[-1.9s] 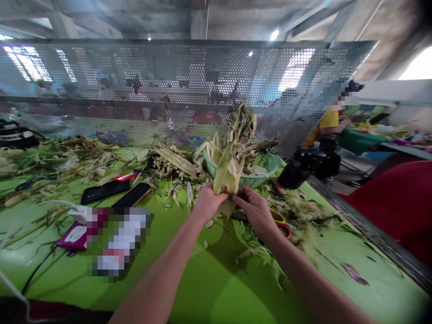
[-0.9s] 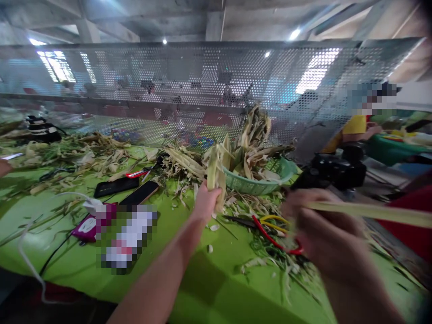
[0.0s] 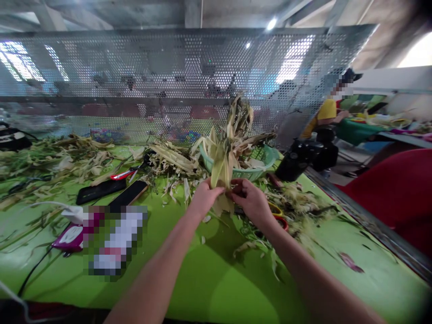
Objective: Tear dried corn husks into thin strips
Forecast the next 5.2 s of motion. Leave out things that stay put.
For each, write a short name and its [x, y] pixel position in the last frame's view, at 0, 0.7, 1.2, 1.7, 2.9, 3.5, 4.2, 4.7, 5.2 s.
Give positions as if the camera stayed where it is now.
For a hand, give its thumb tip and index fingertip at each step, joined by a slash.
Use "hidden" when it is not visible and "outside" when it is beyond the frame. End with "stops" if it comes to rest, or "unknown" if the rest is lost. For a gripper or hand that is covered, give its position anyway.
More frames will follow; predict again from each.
bunch of dried corn husks: [222, 171] [227, 172] [217, 172] [207, 168] [233, 176] [230, 179] [199, 171] [219, 173] [229, 176]
left hand: [226, 188]/[226, 183] [229, 189]/[229, 184] [217, 185]/[214, 185] [208, 185]/[207, 181] [228, 191]/[226, 189] [225, 190]/[223, 187] [200, 180]/[196, 178] [220, 185]/[217, 183] [224, 184]/[224, 188]
right hand: [227, 193]/[230, 184] [229, 190]/[230, 193] [233, 191]/[229, 186] [263, 196]/[260, 191] [228, 193]/[228, 188] [226, 196]/[224, 191] unknown

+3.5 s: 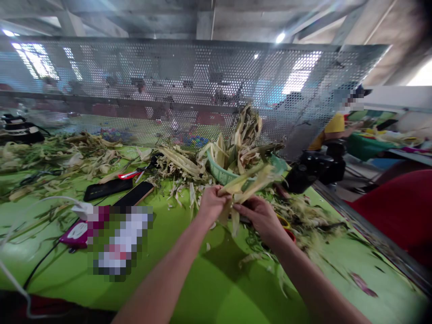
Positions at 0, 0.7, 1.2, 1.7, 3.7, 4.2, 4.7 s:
bunch of dried corn husks: [239, 187] [206, 177] [228, 180] [238, 184] [291, 191] [211, 180] [252, 178]
left hand: [233, 198]/[230, 195] [207, 186]/[203, 184] [229, 192]/[225, 190] [232, 191]/[232, 196] [210, 187]/[209, 187] [208, 187]/[205, 188] [221, 187]/[217, 189]

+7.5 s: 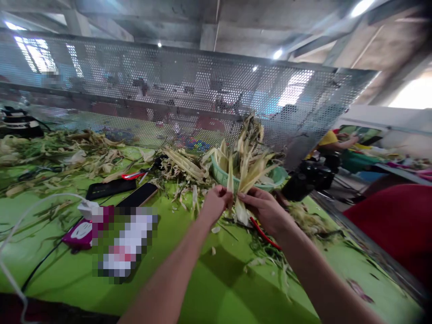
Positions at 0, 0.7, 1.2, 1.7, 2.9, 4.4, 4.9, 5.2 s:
bunch of dried corn husks: [243, 183] [250, 181] [252, 182] [249, 184] [242, 187] [246, 184] [247, 186] [252, 194]
left hand: [232, 195]/[230, 196] [243, 211]/[244, 198] [253, 214]/[251, 205] [255, 217]/[252, 206] [249, 206]/[246, 204] [255, 206]/[252, 205] [246, 213]/[247, 202] [249, 214]/[247, 200]
right hand: [237, 194]/[233, 189] [242, 196]/[250, 191] [244, 200]/[243, 194] [242, 203]/[241, 196] [248, 195]/[245, 192] [252, 195]/[250, 194] [246, 196]/[243, 195] [240, 201]/[241, 197]

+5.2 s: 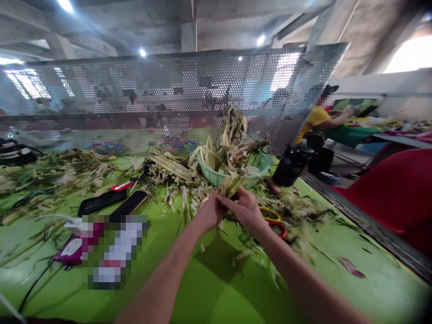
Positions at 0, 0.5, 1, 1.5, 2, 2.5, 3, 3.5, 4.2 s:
bunch of dried corn husks: [232, 186] [227, 173] [197, 177] [199, 178] [206, 168] [201, 173] [207, 170] [210, 170] [215, 174]
left hand: [232, 207]/[229, 193] [232, 196]/[228, 197] [208, 178]/[209, 183] [210, 179]/[212, 185] [217, 183]/[220, 185] [212, 182]/[214, 187] [214, 183]/[218, 187] [217, 185]/[216, 189] [213, 183]/[215, 183]
right hand: [220, 196]/[222, 191] [229, 187]/[230, 176] [211, 199]/[211, 200] [208, 202]/[209, 203] [213, 198]/[212, 207] [210, 197]/[207, 205] [214, 201]/[219, 208] [213, 180]/[219, 182] [218, 179]/[220, 178]

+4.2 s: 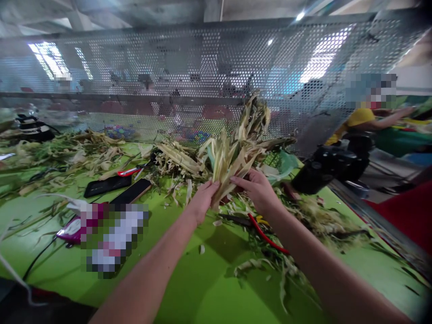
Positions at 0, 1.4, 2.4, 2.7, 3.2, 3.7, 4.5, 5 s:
bunch of dried corn husks: [226, 171] [227, 170] [254, 164] [252, 165] [245, 164] [191, 163] [197, 160] [198, 161]
bunch of thin husk strips: hidden hidden [196, 176] [180, 173] [177, 192] stops
left hand: [222, 181]/[224, 181] [229, 187]/[229, 182] [190, 188]/[189, 191] [179, 185]/[181, 188] [244, 192]/[240, 185] [208, 172]/[211, 177] [208, 172]/[213, 177] [213, 171]/[220, 179]
right hand: [229, 178]/[231, 177] [228, 178]/[233, 178] [241, 167]/[244, 164] [240, 169]/[242, 166] [231, 177]/[231, 175] [222, 181]/[224, 180] [212, 192]/[215, 193] [217, 190]/[215, 195]

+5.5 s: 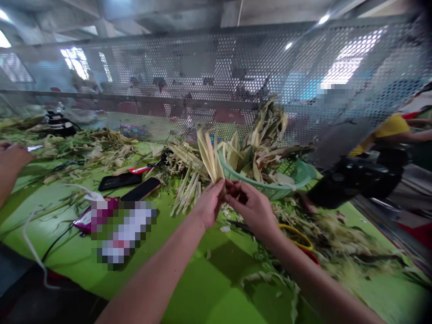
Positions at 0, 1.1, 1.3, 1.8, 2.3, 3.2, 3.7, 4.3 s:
bunch of dried corn husks: [212, 162] [217, 166] [232, 166] [240, 171] [257, 176] [251, 182] [252, 185] [241, 178]
left hand: [227, 179]/[231, 184] [232, 184]/[231, 188] [242, 189]/[241, 196] [247, 197]/[244, 203] [246, 204]/[251, 211] [244, 204]/[248, 190] [244, 205]/[250, 204] [238, 190]/[239, 199]
right hand: [227, 195]/[230, 196] [237, 188]/[242, 189] [239, 187]/[242, 188] [239, 187]/[243, 189] [239, 189]/[239, 190] [232, 194]/[233, 193] [239, 184]/[242, 187] [241, 188]/[240, 178]

